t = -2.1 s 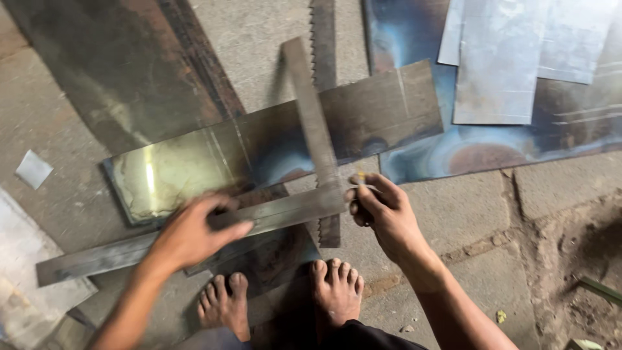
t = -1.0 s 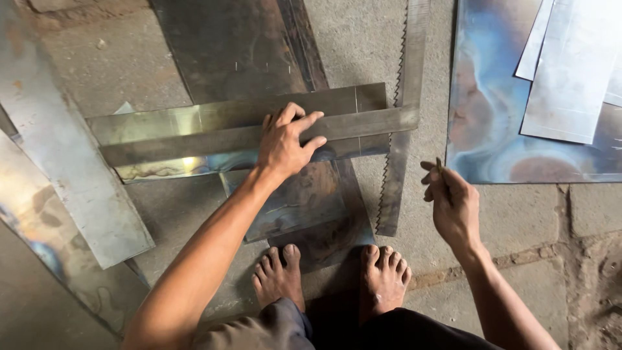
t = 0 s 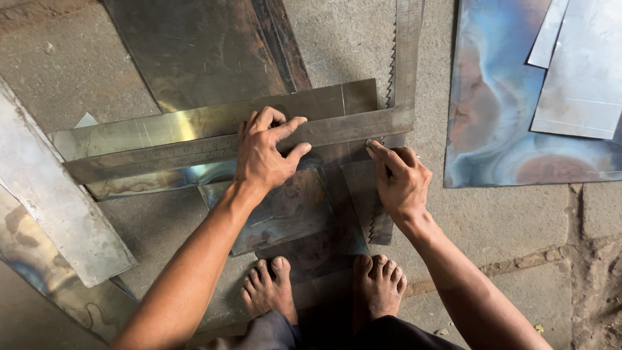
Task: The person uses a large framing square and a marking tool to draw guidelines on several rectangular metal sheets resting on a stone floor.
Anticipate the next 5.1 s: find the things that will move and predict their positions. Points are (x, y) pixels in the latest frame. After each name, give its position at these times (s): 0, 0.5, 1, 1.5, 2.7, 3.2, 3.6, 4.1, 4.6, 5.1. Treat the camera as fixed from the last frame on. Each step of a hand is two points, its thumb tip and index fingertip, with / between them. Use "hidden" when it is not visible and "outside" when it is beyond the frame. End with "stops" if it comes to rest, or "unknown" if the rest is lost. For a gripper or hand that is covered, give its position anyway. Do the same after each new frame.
steel L-shaped framing square: (292, 136) (291, 134) (278, 83) (284, 86) (277, 102) (249, 210) (247, 205) (246, 206) (255, 204) (261, 201)
metal sheet with blue heat spot: (224, 139) (224, 139) (224, 139) (224, 139) (212, 151) (230, 154) stops
left hand: (308, 149)/(305, 120) (306, 151)/(302, 122) (302, 96)/(294, 65) (304, 100)/(298, 71) (302, 114)/(292, 84) (268, 234)/(247, 191) (242, 220)/(218, 191) (243, 219)/(218, 190) (244, 217)/(221, 188) (249, 217)/(224, 185)
right hand: (376, 154)/(374, 142) (368, 187)/(368, 185) (355, 236)/(357, 228) (357, 200)/(355, 194) (360, 184)/(373, 159) (340, 219)/(339, 183) (343, 212)/(343, 179) (342, 211)/(345, 180) (343, 212)/(348, 181) (346, 209)/(351, 176)

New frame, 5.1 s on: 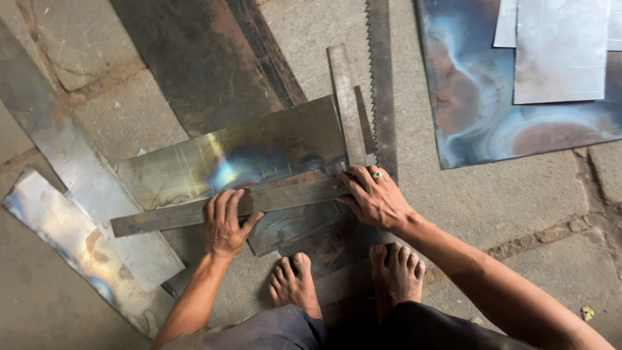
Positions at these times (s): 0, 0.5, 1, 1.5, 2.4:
steel L-shaped framing square: (270, 198) (260, 201) (261, 207) (252, 213) (255, 210)
metal sheet with blue heat spot: (245, 160) (245, 160) (245, 160) (236, 163) (431, 64)
left hand: (263, 214)/(240, 190) (327, 160)/(341, 111) (346, 184)/(339, 120) (281, 227)/(275, 191) (279, 219)/(264, 179)
right hand: (344, 198)/(344, 168) (370, 133)/(368, 110) (376, 185)/(368, 163) (374, 148)/(365, 137) (573, 83)/(555, 88)

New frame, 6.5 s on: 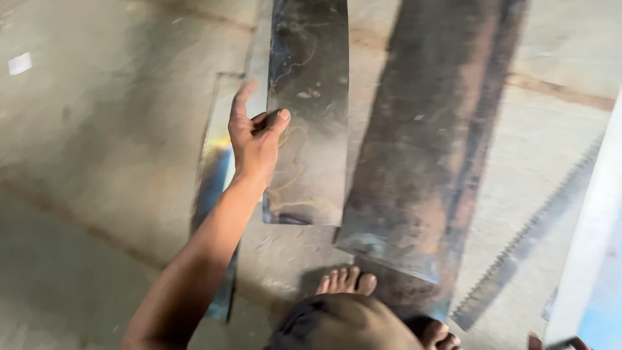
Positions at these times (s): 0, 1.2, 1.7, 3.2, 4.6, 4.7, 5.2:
steel L-shaped framing square: hidden (613, 294) (482, 253) (444, 221) (378, 206) (376, 205) (370, 204)
small marking tool: hidden outside hidden (472, 242) (435, 198) stops
dark metal sheet with notched corner: (309, 97) (484, 123) (483, 149) stops
left hand: (285, 116)/(260, 88) (432, 225)/(454, 150) (445, 230)/(463, 194) (416, 228)/(427, 205) (342, 214)/(342, 189) (343, 214)/(343, 189) (381, 220)/(400, 194)
right hand: (517, 322)/(546, 320) outside (520, 304)/(533, 274) (476, 252)/(481, 238) (419, 225)/(446, 200) (420, 223)/(445, 200) (417, 220)/(439, 199)

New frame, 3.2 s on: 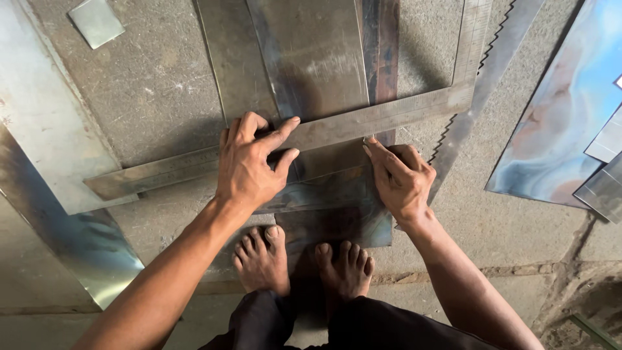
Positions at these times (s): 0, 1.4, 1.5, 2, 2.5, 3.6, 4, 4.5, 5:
steel L-shaped framing square: (326, 131) (239, 148) (237, 147) (227, 150) (242, 144) (247, 148) (251, 141) (198, 40) (236, 48)
small marking tool: (366, 142) (302, 107) (303, 107) (300, 107) hidden (321, 153) hidden hidden hidden
dark metal sheet with notched corner: (311, 63) (311, 63) (311, 63) (311, 63) (311, 63) (311, 63) (311, 63) (316, 31) (313, 44)
left hand: (297, 154)/(298, 120) (205, 173)/(186, 142) (206, 172)/(189, 140) (254, 161)/(262, 117) (275, 150)/(289, 112) (275, 149)/(296, 115) (276, 144)/(294, 104) (234, 51)/outside (288, 57)/outside
right hand: (374, 151)/(373, 136) (297, 151)/(317, 104) (298, 148)/(317, 104) (293, 144)/(309, 106) (332, 190)/(328, 172) (328, 162)/(325, 149) (336, 196)/(344, 186) (333, 161)/(402, 67) (357, 242)/(421, 170)

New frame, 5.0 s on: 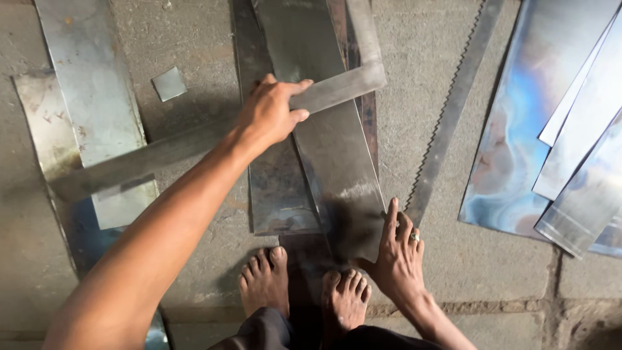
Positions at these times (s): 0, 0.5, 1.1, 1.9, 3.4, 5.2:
steel L-shaped framing square: (272, 112) (279, 112) (285, 112) (244, 120) (246, 121) (310, 107)
small marking tool: hidden (364, 191) (348, 108) hidden (305, 118) hidden
dark metal sheet with notched corner: (321, 112) (317, 105) (317, 105) (317, 105) (317, 105) (360, 118)
left hand: (305, 118)/(309, 82) (310, 115)/(316, 84) (312, 117)/(319, 86) (273, 123)/(279, 91) (264, 120)/(282, 92) (349, 17)/outside
right hand: (354, 263)/(400, 197) (370, 199)/(366, 183) (354, 115)/(353, 104) (322, 202)/(318, 193) (312, 125)/(309, 115) (408, 219)/(416, 208)

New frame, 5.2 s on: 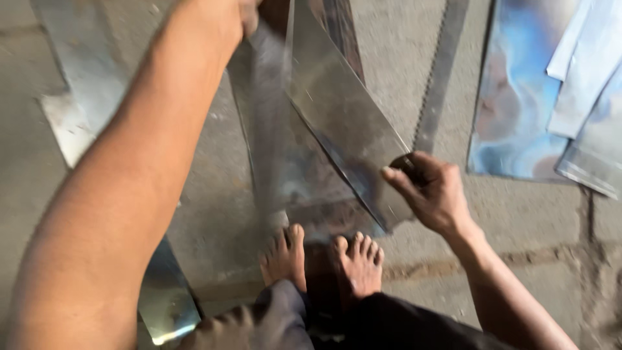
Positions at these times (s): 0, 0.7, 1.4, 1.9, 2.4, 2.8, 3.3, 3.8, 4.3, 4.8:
steel L-shaped framing square: (270, 87) (281, 122) (275, 115) (277, 111) (270, 110) (263, 112) (290, 100) (319, 89) (311, 89) (316, 96)
small marking tool: hidden hidden hidden hidden hidden hidden (399, 254) (428, 239) (416, 243) (421, 239)
dark metal sheet with notched corner: (335, 92) (304, 96) stops
left hand: outside (221, 70)/(222, 50) (211, 61)/(220, 40) (206, 58)/(216, 44) (238, 79)/(215, 36) (232, 78)/(198, 28) unknown
right hand: (384, 183)/(396, 173) (383, 266)/(406, 248) (382, 268)/(404, 250) (382, 265)/(402, 246) (383, 230)/(383, 208) (244, 61)/(226, 31) (404, 277)/(406, 241) (414, 249)/(434, 232) (403, 248)/(424, 232) (404, 245)/(426, 228)

